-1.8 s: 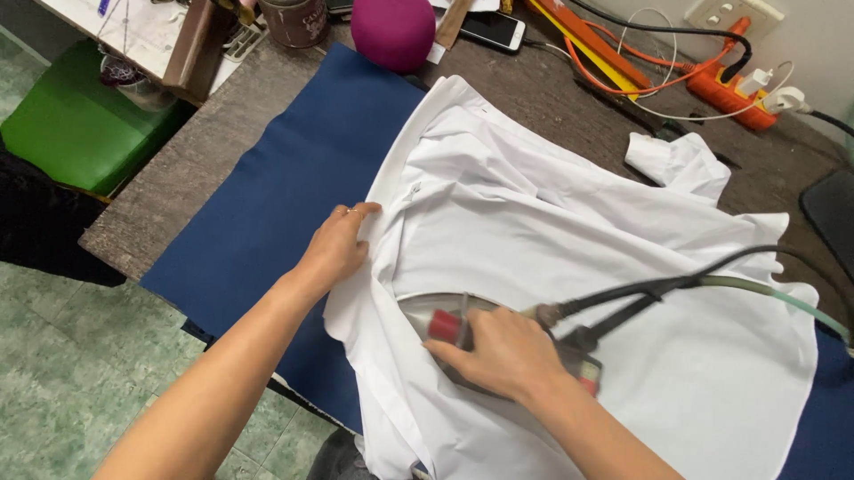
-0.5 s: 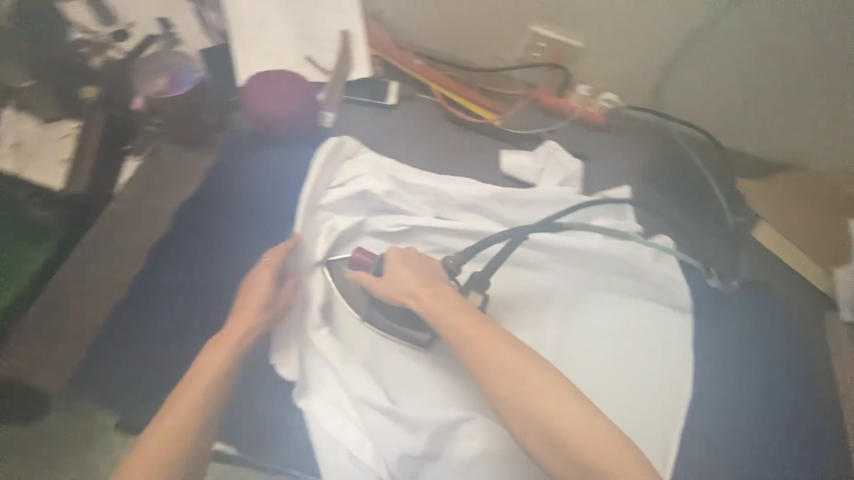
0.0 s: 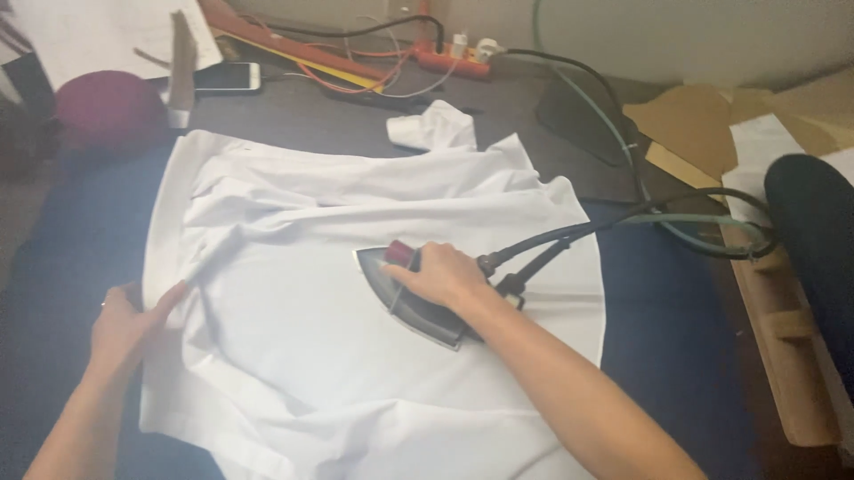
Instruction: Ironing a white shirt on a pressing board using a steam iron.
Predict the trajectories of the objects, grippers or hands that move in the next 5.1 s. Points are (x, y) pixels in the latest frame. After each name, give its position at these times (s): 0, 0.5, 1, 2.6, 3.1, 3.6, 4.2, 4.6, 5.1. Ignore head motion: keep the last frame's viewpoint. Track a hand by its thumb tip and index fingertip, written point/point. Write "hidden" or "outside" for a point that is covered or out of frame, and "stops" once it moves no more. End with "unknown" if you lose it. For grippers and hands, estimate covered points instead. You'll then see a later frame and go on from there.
steam iron with red button: (427, 293) (584, 292) (585, 297) (594, 351) (683, 326) (679, 313) stops
white shirt: (367, 300) (367, 300) (367, 300) (367, 300) (367, 300) (374, 317) (381, 346) (390, 356) (397, 334)
left hand: (179, 288)/(135, 291) (199, 289)/(108, 286) (201, 278)/(118, 284) unknown
right hand: (384, 268)/(426, 280) (560, 255)/(591, 283) (559, 280)/(600, 292) (568, 318)/(588, 336) (675, 274)/(684, 309) (598, 406)/(609, 405) outside (628, 413)/(631, 426) (538, 226)/(546, 218)

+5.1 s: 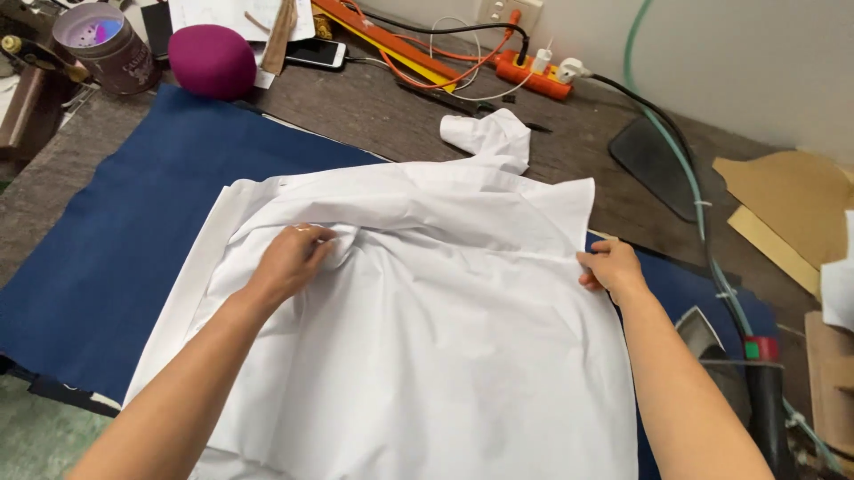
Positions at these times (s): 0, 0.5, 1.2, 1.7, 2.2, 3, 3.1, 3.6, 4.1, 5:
white shirt: (407, 327) (400, 324) (431, 318) (415, 314) (408, 312) (424, 312) (425, 315) (419, 317) (413, 318) (392, 317)
left hand: (331, 245)/(334, 238) (378, 239)/(377, 237) (355, 212)/(344, 213) (326, 190)/(319, 168) (222, 275)/(222, 254) (203, 343)/(157, 327) (200, 358)/(161, 336) (158, 360)/(142, 327) (254, 250)/(225, 212) (290, 308)/(285, 261)
right hand: (581, 258)/(594, 252) (580, 253)/(594, 252) (670, 252)/(675, 258) (634, 254)/(636, 258) (627, 381)/(624, 372) (563, 424)/(585, 395) (564, 424)/(585, 395) (565, 424)/(584, 396) (197, 419)/(195, 370) (504, 313)/(518, 283)

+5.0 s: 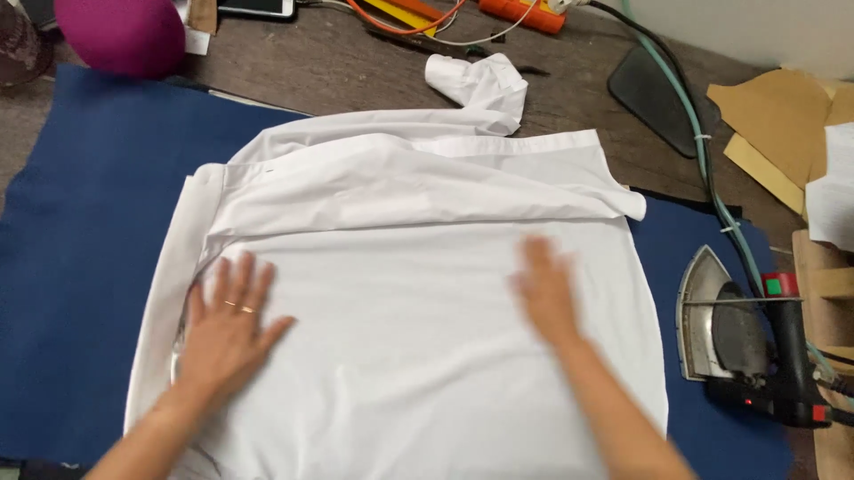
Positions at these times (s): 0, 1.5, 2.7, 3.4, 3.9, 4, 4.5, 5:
steam iron with red button: (745, 333) (745, 333) (764, 357) (665, 404) (518, 395) (473, 393) (307, 363) (473, 355)
left hand: (290, 317)/(271, 266) (299, 257)/(279, 216) (281, 327)/(249, 288) (271, 331)/(248, 281) (262, 321)/(239, 274) (258, 320)/(236, 275) (145, 277)/(156, 244) (216, 271)/(212, 263)
right hand: (517, 278)/(527, 244) (558, 252)/(566, 225) (737, 305)/(761, 343) (631, 388)/(647, 398) (469, 375)/(513, 386) (425, 372)/(469, 379) (230, 367)/(294, 355) (411, 367)/(455, 355)

